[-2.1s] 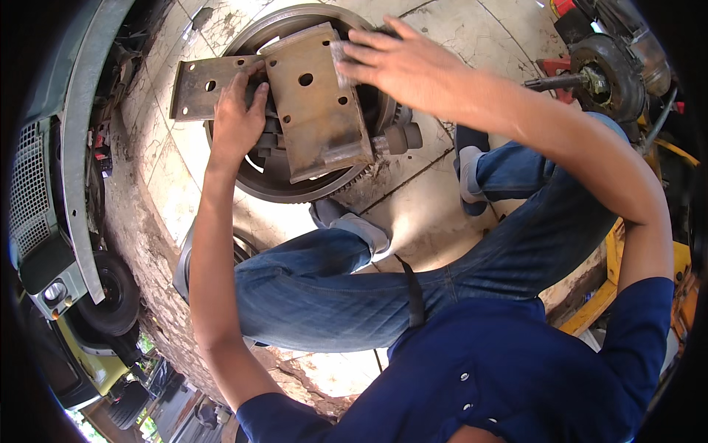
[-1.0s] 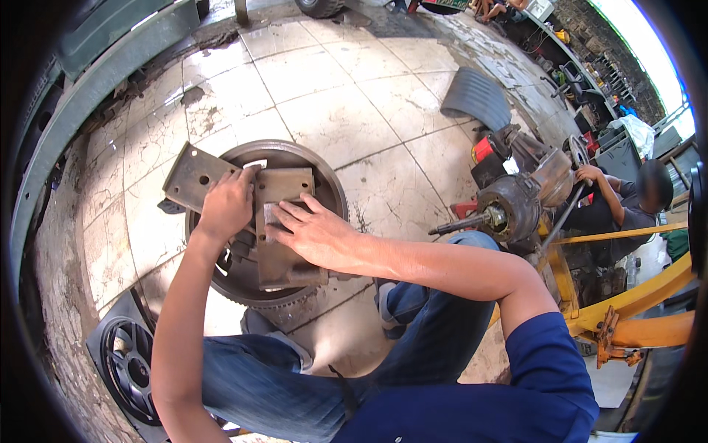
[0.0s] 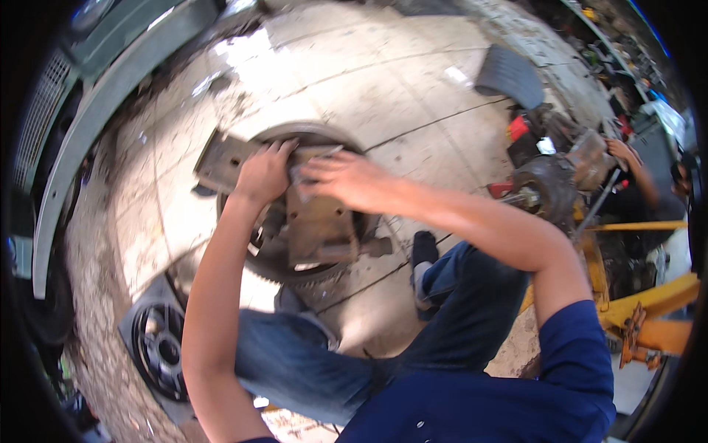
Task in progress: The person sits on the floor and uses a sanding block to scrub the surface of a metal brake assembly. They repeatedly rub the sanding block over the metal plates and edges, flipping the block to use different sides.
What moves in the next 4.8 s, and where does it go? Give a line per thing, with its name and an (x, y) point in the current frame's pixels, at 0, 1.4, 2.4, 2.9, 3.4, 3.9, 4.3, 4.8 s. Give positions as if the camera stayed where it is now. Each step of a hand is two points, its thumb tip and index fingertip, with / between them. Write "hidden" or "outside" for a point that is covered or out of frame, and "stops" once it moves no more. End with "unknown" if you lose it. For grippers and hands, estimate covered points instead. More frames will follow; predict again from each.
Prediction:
small grey sanding block: (303, 181) (303, 175) (320, 184) (321, 197) (318, 195) (317, 203) (328, 187) (310, 205)
left hand: (285, 169)/(291, 142) (277, 152)/(273, 141) (300, 152)/(286, 149) (306, 153)/(285, 147) (300, 153)/(282, 142) (301, 150)/(296, 142) stops
right hand: (331, 191)/(303, 190) (330, 193)/(299, 183) (348, 196)/(318, 190) (355, 197)/(323, 193) (345, 204)/(316, 195) (350, 205)/(320, 204) (353, 193)/(324, 193) (347, 199)/(317, 197)

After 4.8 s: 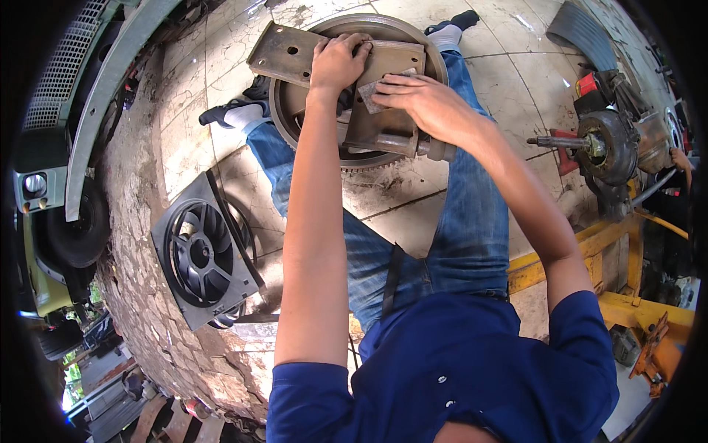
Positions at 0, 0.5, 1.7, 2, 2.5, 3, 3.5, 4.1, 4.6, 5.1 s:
small grey sanding block: (374, 94) (375, 82) (392, 81) (388, 76) (378, 88) (389, 78) (389, 73) (387, 73) (392, 75) (390, 78)
left hand: (369, 43)/(363, 34) (373, 47)/(367, 37) (368, 47)/(366, 38) (371, 44)/(366, 36) (372, 45)/(363, 37) (373, 45)/(363, 38) (374, 45)/(361, 36) (353, 54)/(364, 36) stops
right hand: (414, 93)/(383, 86) (413, 97)/(380, 87) (429, 98)/(398, 89) (417, 94)/(391, 83) (404, 99)/(385, 86) (415, 94)/(395, 77) (408, 96)/(389, 77) (404, 95)/(386, 76) (407, 94)/(390, 75) (407, 94)/(392, 75)

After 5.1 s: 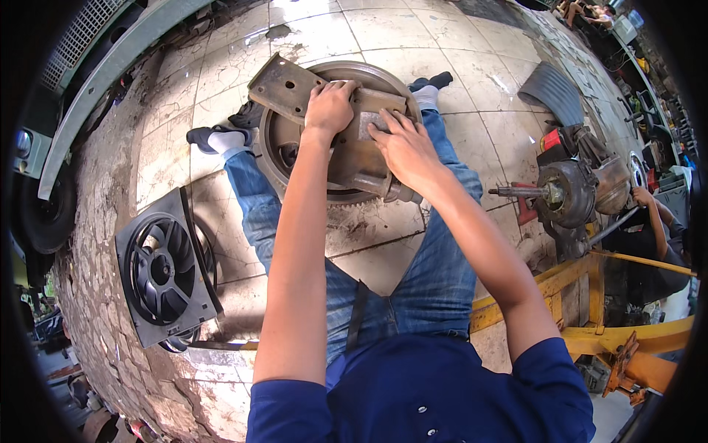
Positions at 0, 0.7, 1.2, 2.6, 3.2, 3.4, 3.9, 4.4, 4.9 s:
right hand: (384, 142)/(373, 123) (382, 143)/(371, 126) (372, 145)/(373, 122) (359, 138)/(361, 123) (362, 139)/(364, 128) (364, 132)/(365, 120) (364, 137)/(366, 129) stops

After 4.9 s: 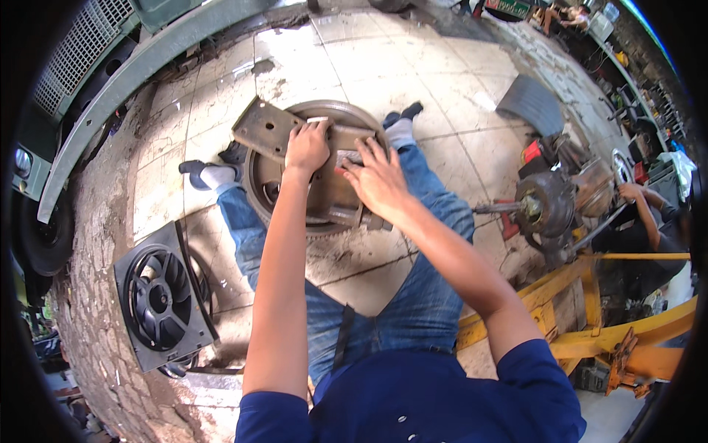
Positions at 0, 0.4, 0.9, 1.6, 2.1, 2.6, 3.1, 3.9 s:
small grey sanding block: (347, 159) (346, 150) (341, 149) (348, 150) (342, 158) (338, 153) (335, 151) (335, 159)

